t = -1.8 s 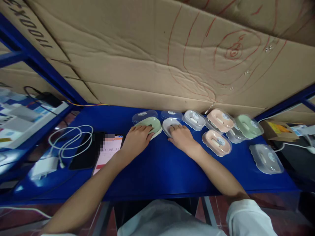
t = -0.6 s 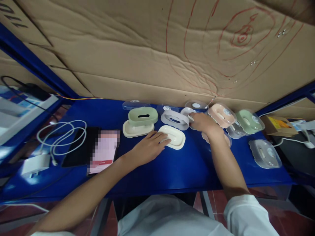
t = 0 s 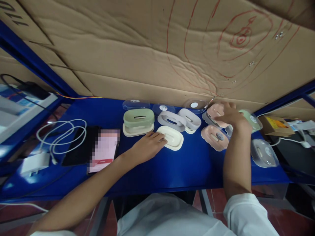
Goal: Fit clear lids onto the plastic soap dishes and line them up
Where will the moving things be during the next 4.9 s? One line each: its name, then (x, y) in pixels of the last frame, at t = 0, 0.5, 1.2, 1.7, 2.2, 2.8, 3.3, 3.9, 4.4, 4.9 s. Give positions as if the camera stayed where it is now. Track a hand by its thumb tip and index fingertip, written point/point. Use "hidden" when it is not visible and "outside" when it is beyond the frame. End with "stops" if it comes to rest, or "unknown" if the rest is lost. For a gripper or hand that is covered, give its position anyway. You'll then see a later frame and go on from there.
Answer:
grey slotted soap dish: (172, 121) (172, 121) (165, 130) (164, 133) stops
peach slotted soap dish: (217, 114) (189, 116) (181, 111) (177, 114) (179, 108) (177, 111) stops
grey slotted soap dish: hidden (213, 119) (213, 119) (213, 119) (213, 119) (213, 119) (211, 116) (207, 116) (207, 117) (205, 111)
right hand: (215, 117)/(219, 105) (200, 110)/(196, 109) (184, 118)/(183, 113) (181, 117)/(184, 115) (182, 107)/(187, 108) (178, 111)/(175, 111) (212, 122)/(213, 110) (205, 123)/(205, 120) (205, 118)/(204, 114) (206, 114)/(205, 108)

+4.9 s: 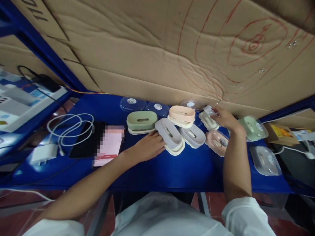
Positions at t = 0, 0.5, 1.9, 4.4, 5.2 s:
grey slotted soap dish: (209, 113) (204, 109) stops
green slotted soap dish: (253, 128) (253, 128) (248, 126) (164, 116) (164, 116)
left hand: (164, 147)/(163, 146) (164, 147)/(163, 146) (164, 147)/(163, 146) (159, 124)/(146, 102) (160, 124)/(148, 104)
right hand: (210, 117)/(209, 111) (213, 123)/(212, 120) (237, 124)/(253, 117) unknown

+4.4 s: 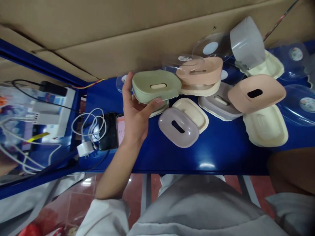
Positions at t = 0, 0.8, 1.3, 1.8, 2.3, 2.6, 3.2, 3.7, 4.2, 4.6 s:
green slotted soap dish: (157, 86) (155, 87) (128, 75) (160, 30) (145, 60) stops
cream soap dish base: hidden hidden hidden (147, 81) (150, 86) (150, 85) (119, 91) stops
grey slotted soap dish: outside outside outside outside outside outside (197, 89) (150, 91) (160, 22) (192, 50)
cream soap dish base: hidden hidden hidden hidden hidden hidden hidden hidden (135, 86) (137, 79)
left hand: (163, 101)/(133, 69) (163, 102)/(136, 72) (138, 92)/(129, 67) (157, 97)/(127, 67) (156, 99)/(145, 75) (159, 102)/(157, 85) (172, 143)/(135, 67) (143, 96)/(130, 71) (141, 93)/(111, 62) (149, 93)/(134, 78)

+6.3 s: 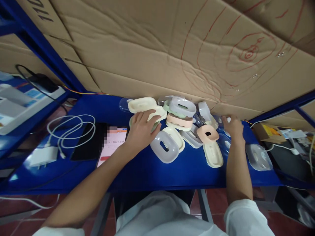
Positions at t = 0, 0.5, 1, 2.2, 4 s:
grey slotted soap dish: (229, 125) (237, 128) (234, 128) (187, 105) (187, 105)
cream soap dish base: hidden hidden hidden (234, 115) (199, 101)
grey slotted soap dish: (259, 157) (259, 157) (259, 157) (259, 157) (133, 99)
clear lid with sticker: (261, 156) (261, 156) (261, 156) (261, 156) (187, 128)
left hand: (159, 124)/(161, 118) (158, 124)/(161, 119) (159, 124)/(162, 121) (161, 127)/(163, 125) (137, 109)/(120, 86)
right hand: (224, 117)/(227, 116) (231, 126)/(233, 126) (240, 125)/(241, 126) (234, 122)/(235, 121) (185, 139)/(188, 127)

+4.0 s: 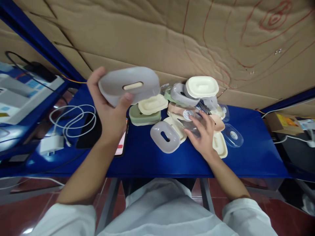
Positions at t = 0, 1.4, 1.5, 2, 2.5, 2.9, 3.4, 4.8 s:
grey slotted soap dish: (165, 137) (165, 137) (165, 137) (165, 137) (165, 137) (166, 137) (148, 137) (146, 136)
peach slotted soap dish: (217, 123) (217, 123) (217, 123) (217, 123) (217, 123) (217, 123) (215, 132) (188, 160)
grey slotted soap dish: (130, 86) (230, 108) (226, 112) (211, 114) (237, 117) (241, 118) stops
clear lid with sticker: (188, 118) (180, 121) stops
left hand: (131, 96)/(108, 68) (152, 103)/(141, 92) (152, 103)/(140, 93) (152, 110)/(143, 96) (153, 111)/(154, 104) (152, 144)/(164, 142) (150, 151)/(155, 144) (176, 170)/(180, 166)
right hand: (187, 129)/(191, 116) (236, 118)/(233, 118) (233, 118)/(231, 119) (215, 122)/(212, 118) (242, 121)/(242, 118) (234, 125)/(229, 114) (218, 139)/(212, 131) (191, 167)/(187, 158)

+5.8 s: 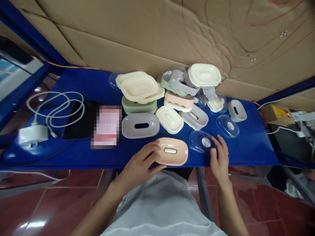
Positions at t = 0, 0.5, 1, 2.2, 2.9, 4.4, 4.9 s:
grey slotted soap dish: (141, 125) (141, 125) (141, 125) (142, 125) (165, 135) (171, 141) (169, 140)
peach slotted soap dish: (171, 151) (170, 153) (171, 153) (263, 145) (259, 141) stops
clear lid with sticker: (228, 126) (228, 126) (228, 126) (228, 126) (228, 126) (181, 139) (171, 139)
clear lid with sticker: (203, 142) (174, 147) (173, 151) (265, 143) (261, 141) stops
left hand: (164, 164)/(164, 157) (164, 164)/(163, 146) (163, 165)/(163, 153) (148, 146)/(153, 137) (162, 148)/(171, 145) (162, 152)/(161, 130) (162, 151)/(162, 132)
right hand: (210, 150)/(210, 139) (177, 161)/(175, 150) (173, 165)/(170, 159) (236, 138)/(247, 131) (176, 151)/(183, 134) (186, 153)/(189, 141) (176, 154)/(173, 143)

